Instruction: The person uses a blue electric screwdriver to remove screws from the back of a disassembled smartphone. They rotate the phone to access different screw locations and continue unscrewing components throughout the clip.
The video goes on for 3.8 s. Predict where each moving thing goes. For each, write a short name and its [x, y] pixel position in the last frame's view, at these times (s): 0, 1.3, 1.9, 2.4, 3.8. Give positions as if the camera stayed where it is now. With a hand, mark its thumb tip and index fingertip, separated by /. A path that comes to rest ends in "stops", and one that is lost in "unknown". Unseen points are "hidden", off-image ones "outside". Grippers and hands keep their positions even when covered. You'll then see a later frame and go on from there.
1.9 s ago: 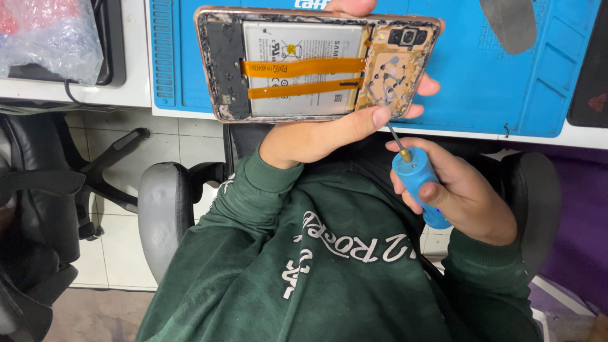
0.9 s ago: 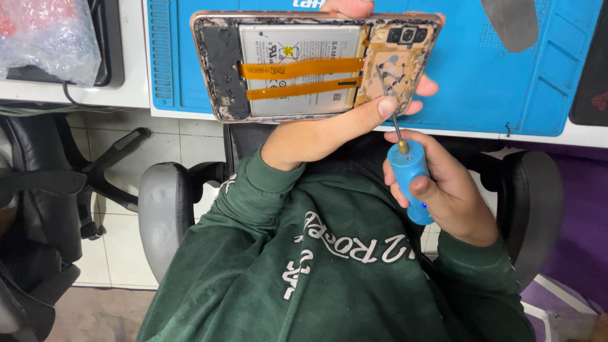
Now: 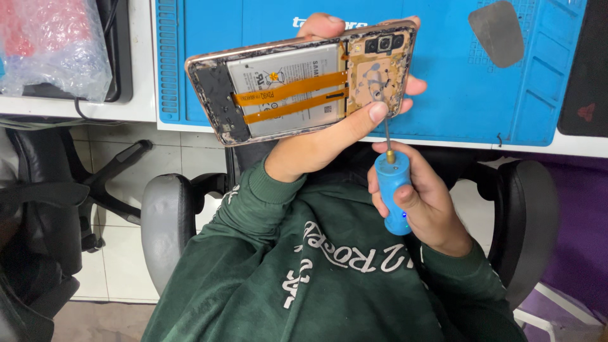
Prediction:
opened rose-gold smartphone: [304, 84] [297, 82] [302, 83] [299, 84] [289, 84]
left hand: [385, 107]/[342, 31] [381, 100]/[337, 36] [383, 109]/[337, 33] [382, 104]/[343, 34] [380, 105]/[370, 38]
right hand: [405, 188]/[376, 146] [395, 193]/[372, 151] [410, 194]/[379, 156] [402, 192]/[375, 152] [409, 203]/[382, 159]

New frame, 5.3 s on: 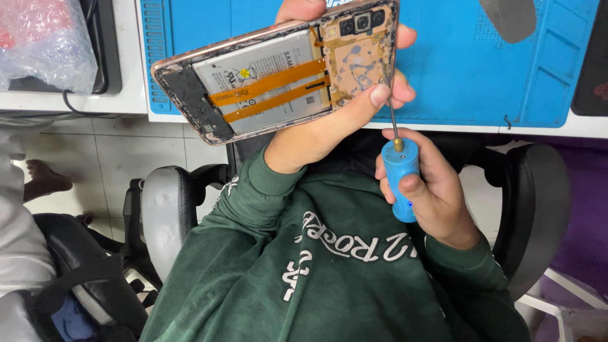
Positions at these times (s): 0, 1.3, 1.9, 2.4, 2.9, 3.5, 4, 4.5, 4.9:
blue electric screwdriver: [402, 171] [392, 154] [392, 152] [390, 160] [394, 160] [391, 174] [387, 178] [392, 163] [391, 152]
left hand: [383, 91]/[354, 25] [376, 88]/[328, 12] [382, 84]/[333, 14] [386, 83]/[360, 16] [384, 87]/[331, 12] [376, 90]/[363, 17] [372, 87]/[329, 1] [378, 87]/[339, 18] [382, 91]/[335, 16]
right hand: [409, 178]/[387, 134] [400, 159]/[381, 114] [403, 156]/[382, 111] [403, 163]/[381, 118] [407, 165]/[384, 120] [402, 181]/[378, 139] [396, 183]/[375, 143] [401, 168]/[381, 126] [403, 159]/[382, 111]

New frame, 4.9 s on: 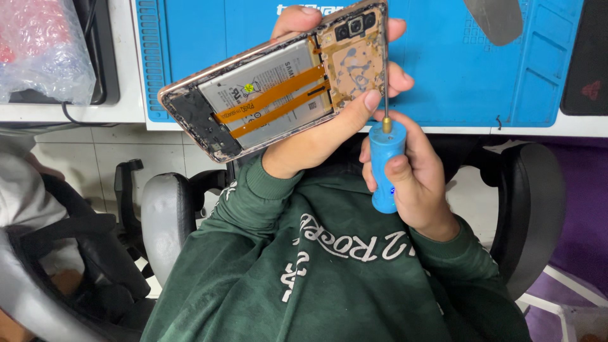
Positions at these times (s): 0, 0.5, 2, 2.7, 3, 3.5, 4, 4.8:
opened rose-gold smartphone: [283, 84] [281, 82] [283, 73] [279, 60] [321, 26] [345, 44] stops
blue electric screwdriver: [387, 154] [387, 160] [399, 151] [421, 171] [439, 164] [458, 146] [441, 149] [435, 146]
left hand: [374, 94]/[325, 24] [375, 92]/[326, 21] [374, 96]/[338, 20] [371, 86]/[371, 24] [359, 39]/[381, 20] [365, 81]/[390, 86] [374, 123]/[415, 104] [360, 82]/[387, 64]
right hand: [397, 160]/[377, 114] [398, 165]/[377, 120] [411, 157]/[388, 113] [433, 183]/[411, 134] [448, 170]/[420, 128] [467, 145]/[438, 109] [430, 158]/[417, 117] [419, 166]/[410, 117]

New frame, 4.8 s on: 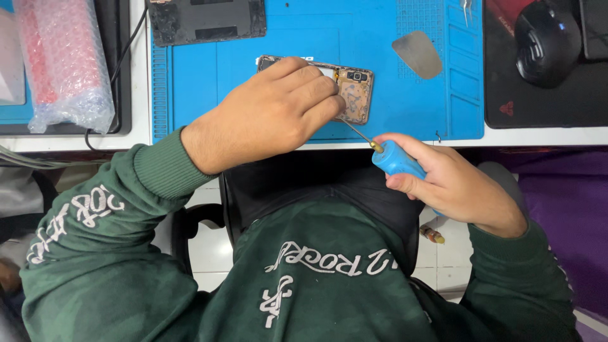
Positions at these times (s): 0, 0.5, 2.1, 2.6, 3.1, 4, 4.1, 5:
opened rose-gold smartphone: [321, 85] [321, 85] [321, 85] [321, 85] [321, 85] [333, 68] [318, 80] [258, 120]
blue electric screwdriver: [397, 163] [397, 162] [422, 136] [435, 123] [423, 127] [437, 90] [420, 105] [391, 146]
left hand: [320, 113]/[336, 98] [310, 110]/[313, 98] unknown
right hand: [385, 180]/[375, 143] [384, 182]/[373, 143] [405, 144]/[407, 106] [421, 119]/[416, 90] [418, 114]/[411, 81] [404, 95]/[416, 45] [398, 105]/[406, 53] [387, 152]/[390, 115]

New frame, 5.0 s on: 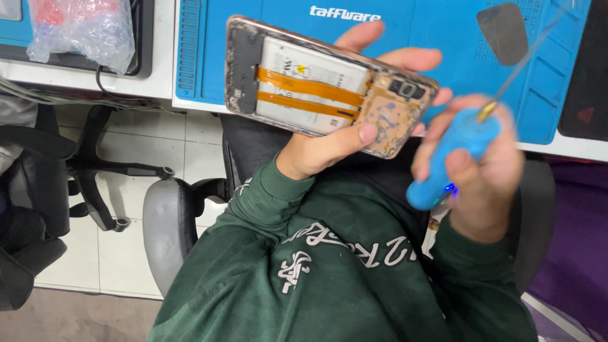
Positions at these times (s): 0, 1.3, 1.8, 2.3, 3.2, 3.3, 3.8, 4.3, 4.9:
opened rose-gold smartphone: [325, 87] [373, 80] [346, 63] [280, 66] [275, 97] [274, 94] [267, 83] [263, 80] [277, 87]
blue electric screwdriver: [460, 144] [462, 84] [477, 81] [396, 187] [392, 189] [388, 187] [380, 201] [385, 201] [389, 192]
left hand: [372, 133]/[377, 28] [386, 139]/[399, 97] [388, 95]/[390, 72] [344, 82]/[350, 30] [361, 93]/[290, 24] [358, 89]/[289, 14] [348, 74]/[311, 7] [342, 73]/[338, 31] [360, 84]/[323, 15]
right hand: [461, 152]/[461, 106] [427, 107]/[446, 49] [451, 100]/[470, 53] [414, 200]/[379, 154] [399, 201]/[372, 156] [395, 201]/[369, 158] [386, 207]/[359, 170] [393, 207]/[363, 172] [397, 198]/[370, 160]

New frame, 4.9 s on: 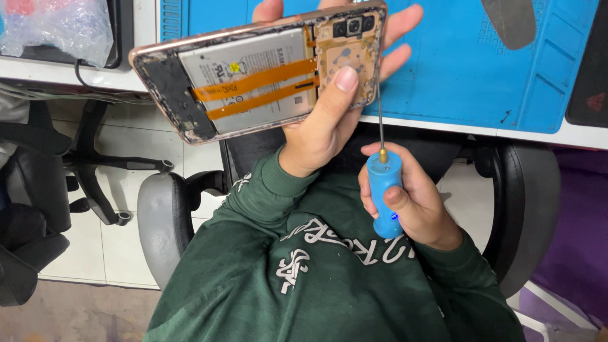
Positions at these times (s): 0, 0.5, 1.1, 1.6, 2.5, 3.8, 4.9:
opened rose-gold smartphone: [264, 76] [310, 122] [308, 111] [307, 114] [310, 113] [314, 78] [328, 66]
blue electric screwdriver: [385, 183] [403, 188] [404, 188] [404, 187] [405, 181] [461, 179] [484, 169]
left hand: [351, 71]/outside [392, 124]/[373, 70] [385, 126]/[345, 70] [389, 124]/[378, 68] [392, 126]/[360, 69] [378, 131]/[377, 51] [385, 112]/[384, 57]
right hand: [393, 190]/[366, 150] [412, 195]/[385, 155] [410, 197]/[390, 154] [410, 197]/[388, 154] [413, 187]/[389, 147] [448, 193]/[444, 152] [464, 192]/[466, 141]

